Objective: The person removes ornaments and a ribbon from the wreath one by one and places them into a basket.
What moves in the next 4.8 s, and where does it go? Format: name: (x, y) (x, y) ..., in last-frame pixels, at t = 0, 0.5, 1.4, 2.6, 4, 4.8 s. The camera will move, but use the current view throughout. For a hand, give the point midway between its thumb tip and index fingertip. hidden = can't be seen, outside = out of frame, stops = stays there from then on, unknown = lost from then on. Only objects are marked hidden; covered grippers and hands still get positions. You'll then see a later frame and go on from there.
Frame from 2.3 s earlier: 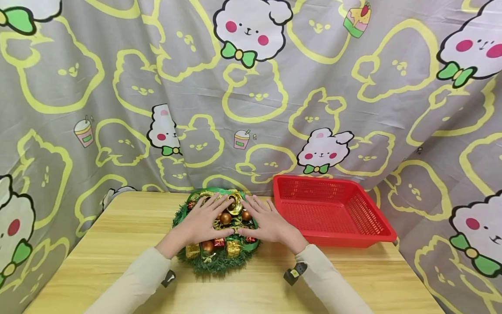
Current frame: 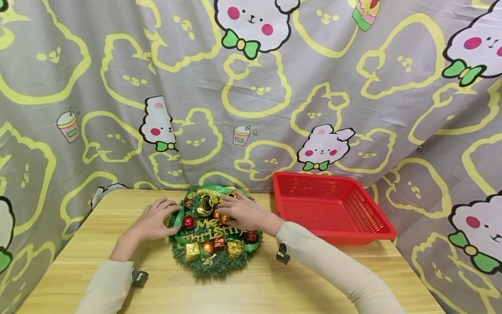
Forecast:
copper ball ornament: (224, 217) (223, 218) (224, 218) (227, 213) (245, 201) (267, 187)
right hand: (220, 220) (221, 221) (222, 221) (226, 216) (243, 203) (266, 188)

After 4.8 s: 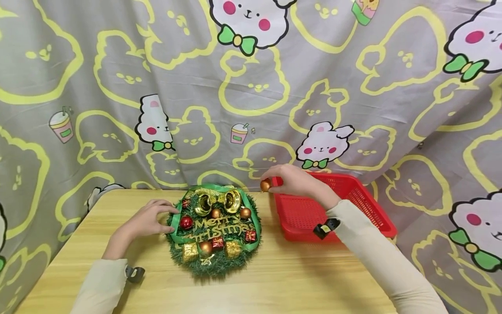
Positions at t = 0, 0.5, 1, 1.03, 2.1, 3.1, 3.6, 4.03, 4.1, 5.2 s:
copper ball ornament: (265, 186) (286, 174) (289, 182) (289, 183) (286, 195) (285, 196) stops
right hand: (265, 187) (286, 175) (290, 183) (290, 183) (288, 194) (285, 197) (285, 198) (286, 198) (286, 197) (282, 184)

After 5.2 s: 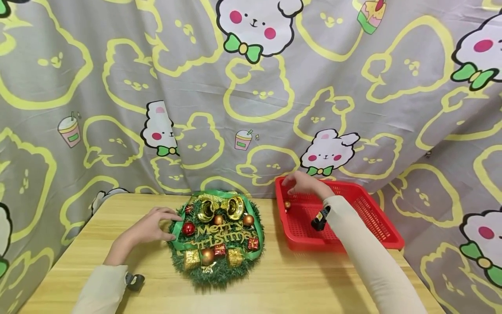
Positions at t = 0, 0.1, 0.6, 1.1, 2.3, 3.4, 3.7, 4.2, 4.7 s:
copper ball ornament: (207, 256) (207, 256) (207, 256) (207, 256) (207, 257) (208, 249) (209, 243) (216, 230) (229, 220)
right hand: (286, 192) (284, 188) (255, 191) (217, 229) (205, 262) (207, 254) (207, 248) (214, 236) (228, 224)

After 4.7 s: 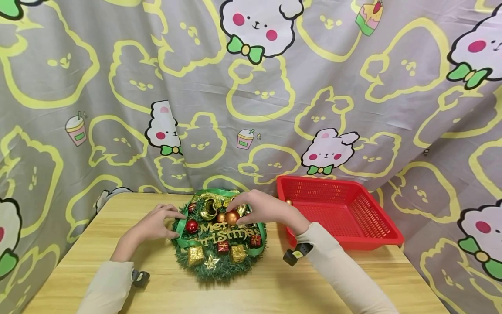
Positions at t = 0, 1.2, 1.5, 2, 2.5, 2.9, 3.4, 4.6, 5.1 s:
copper ball ornament: (232, 217) (289, 182) (298, 187) (301, 194) (299, 201) (299, 202) stops
right hand: (231, 220) (290, 183) (300, 188) (302, 195) (300, 203) stops

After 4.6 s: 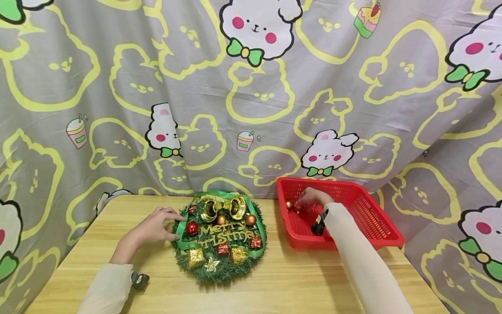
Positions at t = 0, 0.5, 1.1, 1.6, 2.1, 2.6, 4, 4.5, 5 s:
right hand: (298, 208) (300, 205) (302, 200) (299, 187) (281, 180) (255, 197) (246, 220) (246, 222) (246, 224)

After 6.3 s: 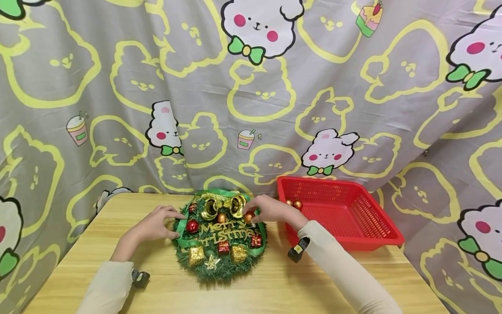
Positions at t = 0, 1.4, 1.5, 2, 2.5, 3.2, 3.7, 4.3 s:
copper ball ornament: (249, 217) (266, 192) (271, 189) (286, 181) (295, 186) (298, 191) (294, 194) (294, 196)
right hand: (247, 219) (265, 193) (269, 190) (285, 182) (295, 185) (298, 191) (294, 195) (295, 197)

